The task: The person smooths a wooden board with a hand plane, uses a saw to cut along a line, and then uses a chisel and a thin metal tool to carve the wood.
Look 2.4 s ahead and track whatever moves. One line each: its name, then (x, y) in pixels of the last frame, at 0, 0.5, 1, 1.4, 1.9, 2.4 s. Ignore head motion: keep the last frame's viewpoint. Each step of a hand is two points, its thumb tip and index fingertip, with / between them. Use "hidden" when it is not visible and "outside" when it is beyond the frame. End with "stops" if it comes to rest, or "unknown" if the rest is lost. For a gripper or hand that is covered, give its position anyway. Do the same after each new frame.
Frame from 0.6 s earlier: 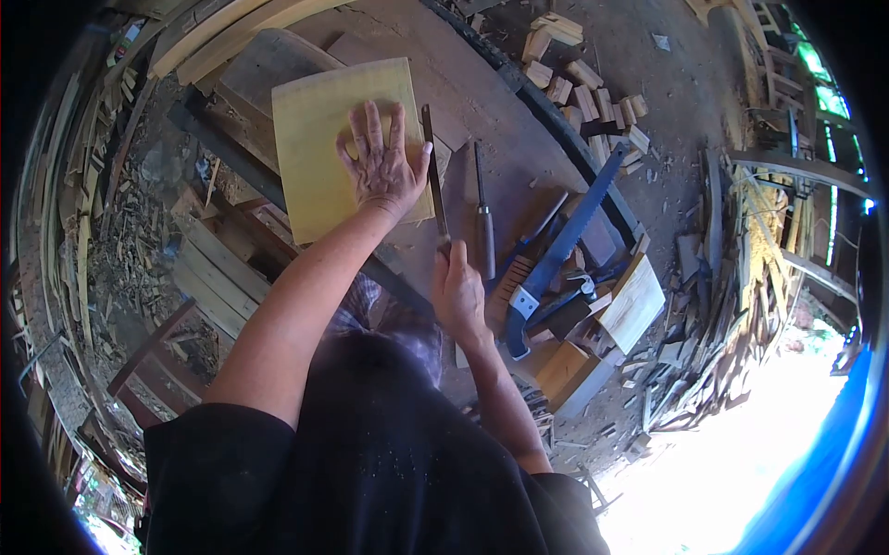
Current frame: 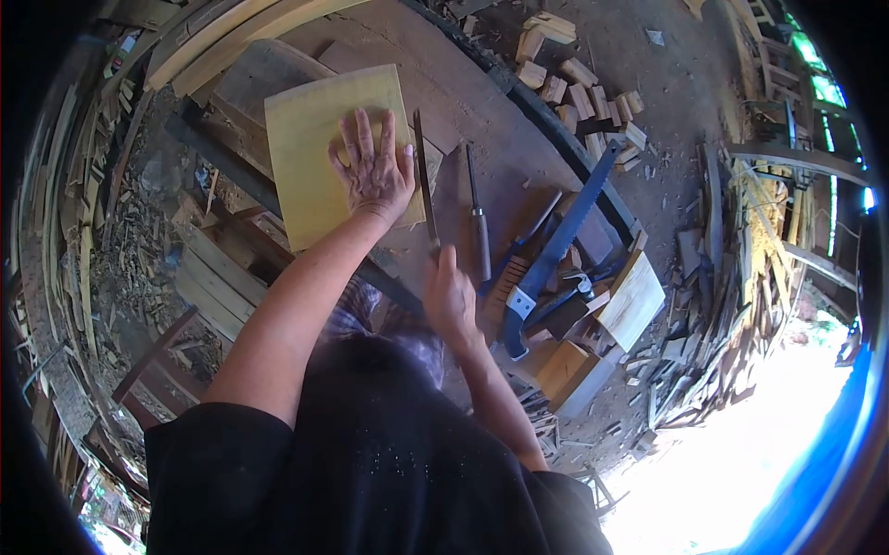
long thin metal file: (426, 200) (426, 192) (430, 208) (432, 213) (443, 7) outside
right hand: (430, 262)/(440, 259) (428, 258)/(439, 254) (434, 273)/(445, 274) (434, 274)/(443, 272) (474, 129)/(487, 88) outside

